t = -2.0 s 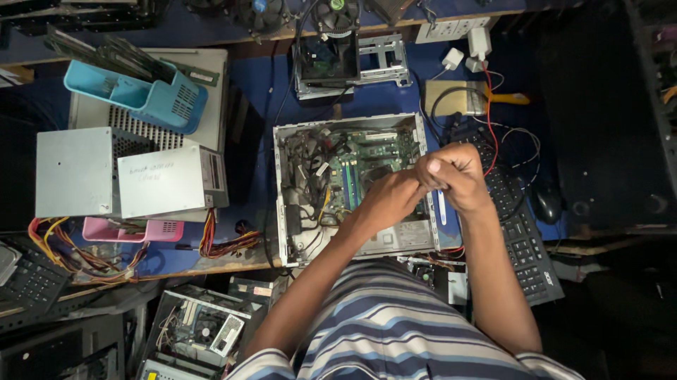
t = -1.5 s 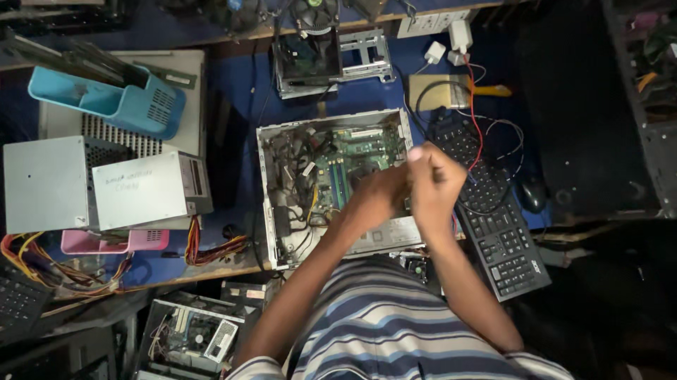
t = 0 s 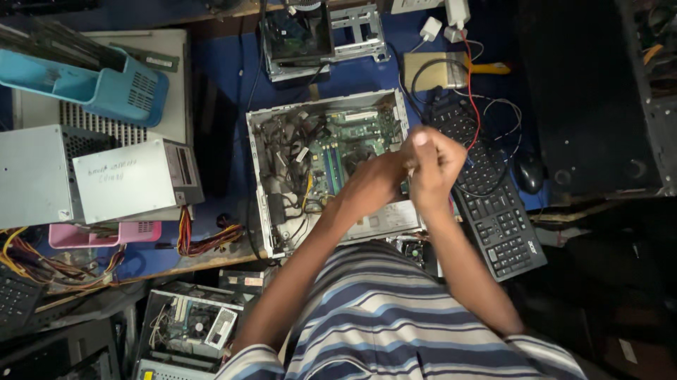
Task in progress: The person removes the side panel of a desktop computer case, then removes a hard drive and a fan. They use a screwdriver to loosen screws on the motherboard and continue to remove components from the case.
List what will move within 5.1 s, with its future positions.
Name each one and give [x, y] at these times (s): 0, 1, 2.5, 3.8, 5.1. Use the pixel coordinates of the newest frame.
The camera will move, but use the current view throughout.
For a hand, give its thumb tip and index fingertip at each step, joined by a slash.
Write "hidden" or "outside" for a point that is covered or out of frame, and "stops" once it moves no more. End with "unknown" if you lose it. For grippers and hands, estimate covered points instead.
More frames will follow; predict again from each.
right hand: [418, 136]/[414, 163] [426, 148]/[408, 155] [425, 135]/[419, 162] [407, 137]/[415, 153] [407, 148]/[409, 153]

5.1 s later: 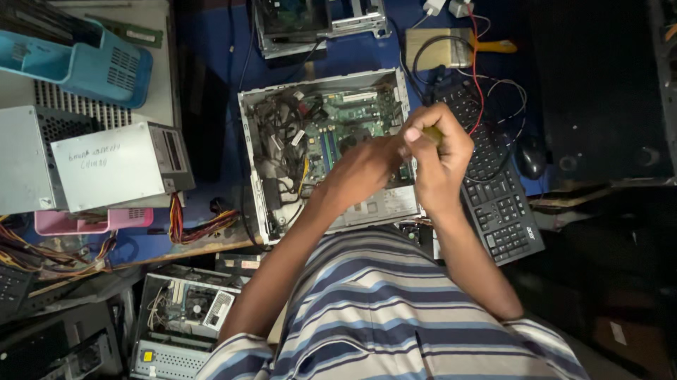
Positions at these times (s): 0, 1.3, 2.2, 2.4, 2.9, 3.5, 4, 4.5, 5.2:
yellow-handled screwdriver: [426, 137] [350, 148] [338, 147] [343, 140] [340, 135] [332, 152] stops
left hand: [394, 158]/[398, 152] [339, 170]/[341, 164] [345, 168]/[345, 157] [347, 160]/[346, 143] [346, 163]/[342, 157] [345, 162]/[347, 159] [344, 161]/[344, 158] [343, 164]/[343, 162] [339, 165]/[343, 160]
right hand: [411, 129]/[412, 136] [329, 146]/[337, 150] [319, 126]/[335, 150] [323, 114]/[345, 145] [312, 132]/[323, 145] [306, 133]/[322, 151] [317, 135]/[337, 155] [317, 140]/[335, 157] [313, 139]/[336, 155]

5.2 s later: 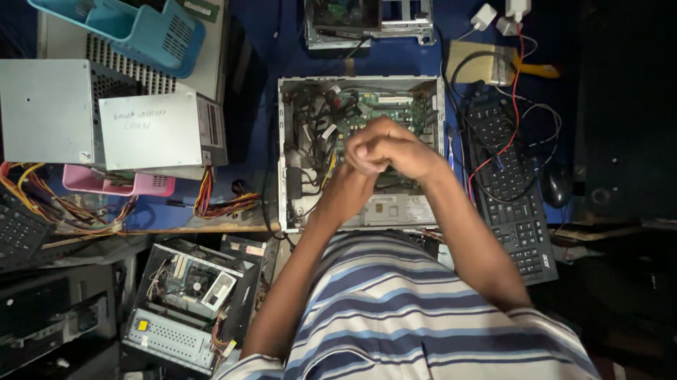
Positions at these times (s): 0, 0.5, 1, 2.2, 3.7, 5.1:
yellow-handled screwdriver: [372, 164] [368, 158] [378, 148] [376, 154] [379, 155] [373, 150]
right hand: [362, 145]/[380, 163] [361, 154]/[362, 161] [370, 146]/[365, 150] [364, 136]/[369, 152] [385, 138]/[371, 158] [372, 155]/[386, 166]

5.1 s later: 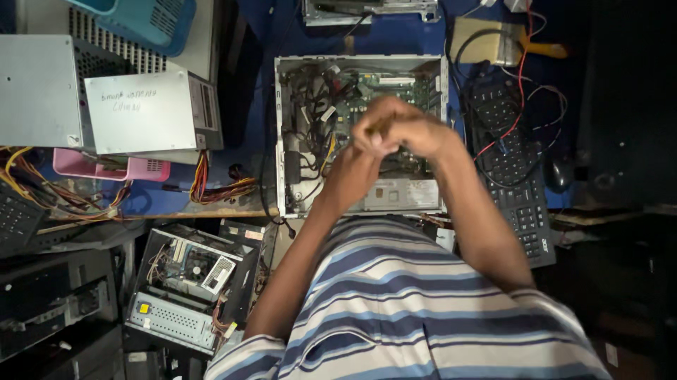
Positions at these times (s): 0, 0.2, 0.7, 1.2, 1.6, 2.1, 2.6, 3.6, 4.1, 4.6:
yellow-handled screwdriver: [376, 133] [373, 134] [376, 144] [374, 157] [387, 164] [387, 150] [392, 140] [391, 144] [382, 135] [378, 144]
right hand: [374, 139]/[389, 150] [369, 123]/[368, 134] [375, 127]/[374, 145] [370, 138]/[378, 160] [382, 142]/[393, 162] [378, 138]/[380, 154] [386, 137]/[378, 146] [405, 135]/[395, 133] [392, 116]/[378, 129] [368, 122]/[379, 146]

